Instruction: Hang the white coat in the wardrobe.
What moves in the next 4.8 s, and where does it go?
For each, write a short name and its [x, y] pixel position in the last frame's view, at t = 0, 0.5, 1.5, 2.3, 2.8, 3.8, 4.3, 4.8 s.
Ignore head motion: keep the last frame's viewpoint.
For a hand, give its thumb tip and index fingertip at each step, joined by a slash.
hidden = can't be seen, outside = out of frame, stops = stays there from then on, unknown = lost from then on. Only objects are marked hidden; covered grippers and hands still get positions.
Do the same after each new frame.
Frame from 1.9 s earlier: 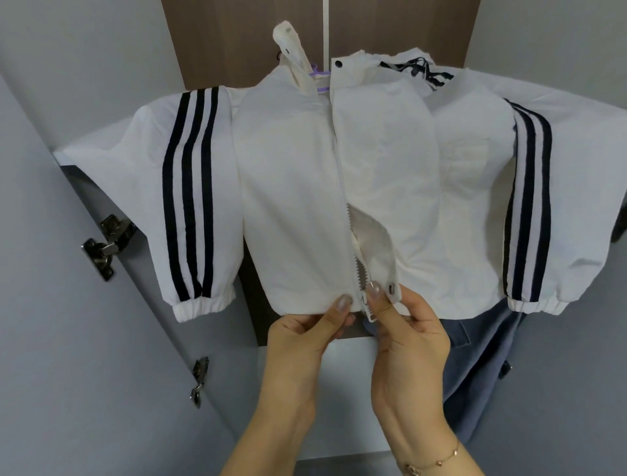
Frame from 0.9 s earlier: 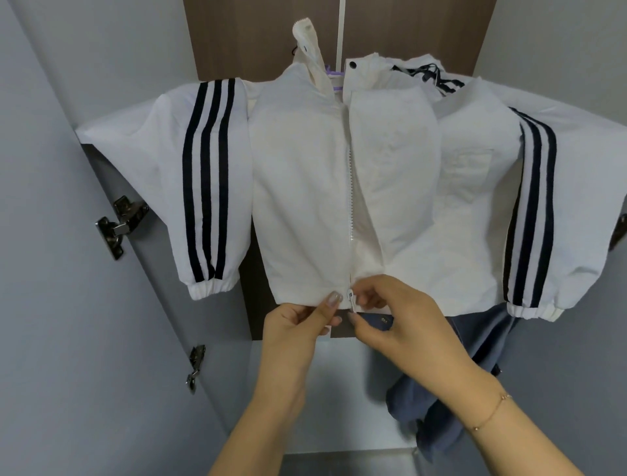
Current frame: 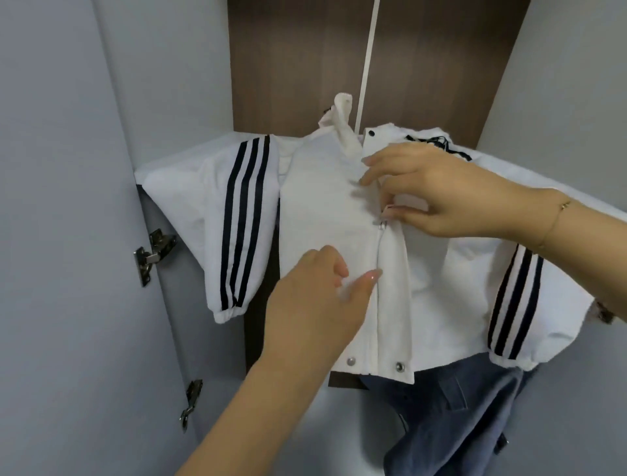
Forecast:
white coat with black stripes: [382, 250] [392, 246] [384, 206] [367, 212] [364, 218] [371, 216] [376, 204] [373, 204]
left hand: [378, 270]/[346, 282] [382, 265]/[356, 285] [391, 159]/[367, 167] [353, 158]/[358, 165] [347, 161]/[350, 162] [358, 153]/[359, 162] [391, 168]/[391, 166] [380, 164]/[383, 168]
right hand: [382, 212]/[385, 210] [391, 166]/[400, 167] [375, 114]/[381, 116] [376, 172]/[380, 174] [364, 166]/[379, 170] [397, 153]/[394, 163] [392, 133]/[405, 144] [383, 139]/[393, 131]

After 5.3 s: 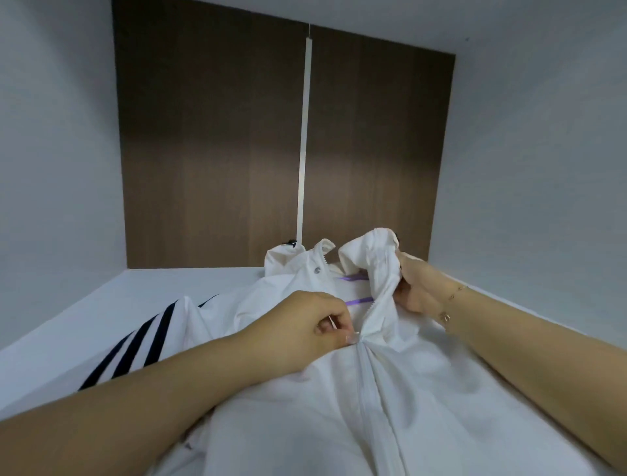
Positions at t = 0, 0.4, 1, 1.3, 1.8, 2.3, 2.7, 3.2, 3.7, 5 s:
white coat with black stripes: [362, 393] [368, 409] [367, 406] [362, 412] [352, 405] [337, 368] [332, 360] [326, 348] [338, 351] hidden
purple hanger: [355, 292] [355, 292] [355, 292] [355, 292] hidden hidden hidden hidden [320, 216] hidden
left hand: [360, 334]/[348, 340] [356, 320]/[356, 328] [356, 322]/[356, 325] [355, 333]/[354, 336] [328, 283]/[325, 288] [314, 234]/[310, 238] [305, 221]/[308, 233] [300, 274]/[281, 290] [297, 255]/[281, 268] unknown
right hand: [382, 264]/[376, 263] [386, 311]/[410, 329] [355, 350]/[409, 356] [349, 357]/[388, 367] [346, 334]/[382, 340] [329, 332]/[362, 323] [356, 232]/[361, 224] [318, 294]/[306, 299] [353, 250]/[345, 247] unknown

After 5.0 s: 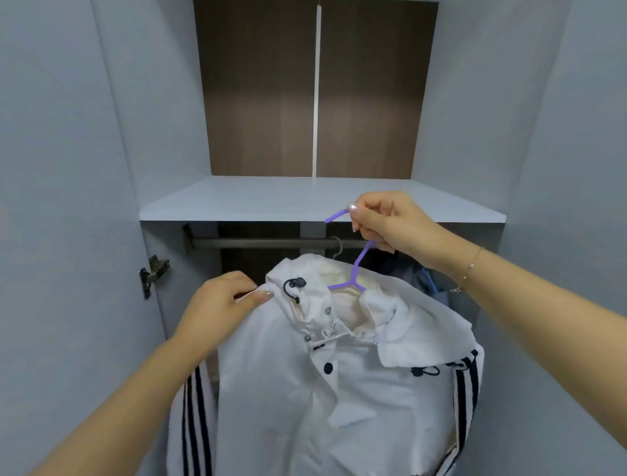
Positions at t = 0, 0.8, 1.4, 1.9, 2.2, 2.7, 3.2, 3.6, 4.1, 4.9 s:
white coat with black stripes: [328, 383] outside outside outside outside [370, 472] outside outside outside [387, 338]
purple hanger: [353, 280] [411, 406] [417, 443] [411, 434] [400, 435] [383, 424] [355, 386] [371, 370] [438, 353] [405, 260]
pale pink hanger: [337, 249] [337, 249] [337, 249] [337, 249] [337, 249] [337, 249] [337, 249] [337, 249] [341, 278] [325, 278]
left hand: [269, 293]/[264, 305] [352, 388]/[359, 393] [313, 419]/[305, 443] [385, 457]/[379, 452] [324, 432]/[326, 434] outside/[406, 449] [338, 429]/[344, 410] [337, 384]/[338, 365] [376, 307]/[354, 303] [348, 295]/[354, 308]
right hand: [350, 205]/[359, 230] [398, 350]/[401, 370] [413, 420]/[438, 434] [429, 417]/[450, 431] [420, 421]/[430, 440] [368, 371]/[381, 408] [377, 406]/[359, 360] [388, 395]/[399, 417] [448, 372]/[452, 395] [407, 273]/[408, 283]

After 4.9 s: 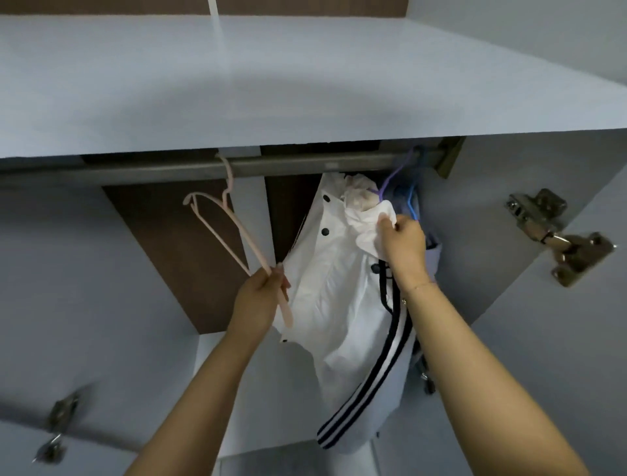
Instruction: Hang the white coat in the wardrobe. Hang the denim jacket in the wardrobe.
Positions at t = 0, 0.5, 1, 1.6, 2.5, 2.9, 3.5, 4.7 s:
white coat with black stripes: [348, 299] [353, 318] stops
pale pink hanger: [235, 236] [246, 248] stops
left hand: [277, 264]/[287, 287] [274, 301]/[248, 275] outside unknown
right hand: [383, 216]/[383, 236] [355, 306]/[371, 265] outside unknown

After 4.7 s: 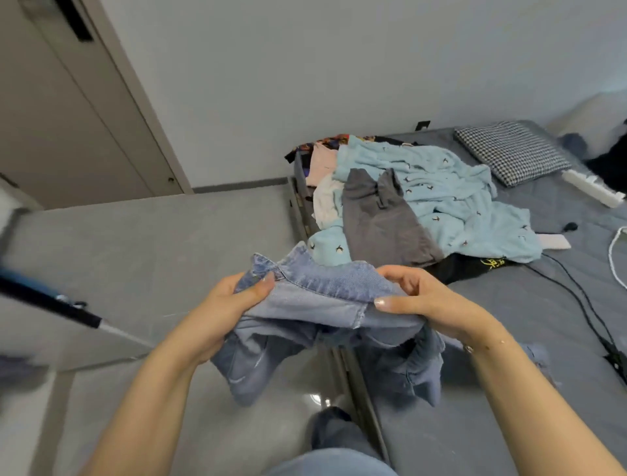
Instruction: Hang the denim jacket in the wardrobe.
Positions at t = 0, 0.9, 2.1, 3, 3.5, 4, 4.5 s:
blue denim jacket: [328, 319] outside hidden hidden outside outside outside
left hand: [275, 278]/[287, 293] outside unknown
right hand: [370, 299]/[358, 287] outside unknown

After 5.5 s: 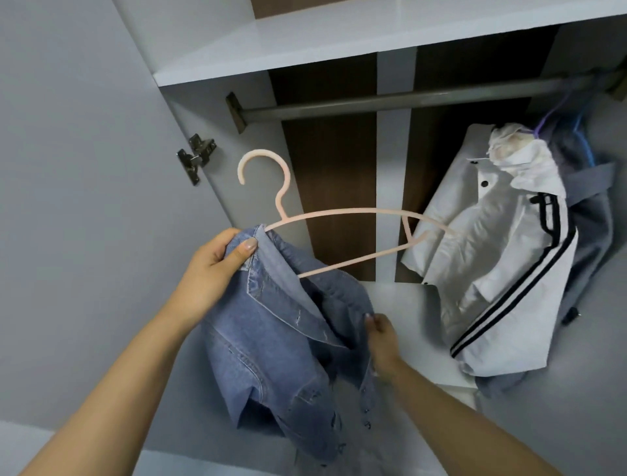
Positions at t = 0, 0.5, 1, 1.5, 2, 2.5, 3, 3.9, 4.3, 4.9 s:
pale pink hanger: [299, 238] [332, 279] [374, 246] outside outside outside outside stops
blue denim jacket: [289, 339] [342, 338] [357, 322] [393, 143] outside [422, 56] [428, 35] [412, 32] [410, 30] [406, 21]
left hand: [254, 240]/[261, 249] [298, 274]/[285, 283] [327, 237]/[326, 244] outside outside outside outside outside outside outside
right hand: [365, 318]/[362, 326] [461, 221]/[463, 226] [428, 229]/[427, 217] outside outside outside outside outside outside outside

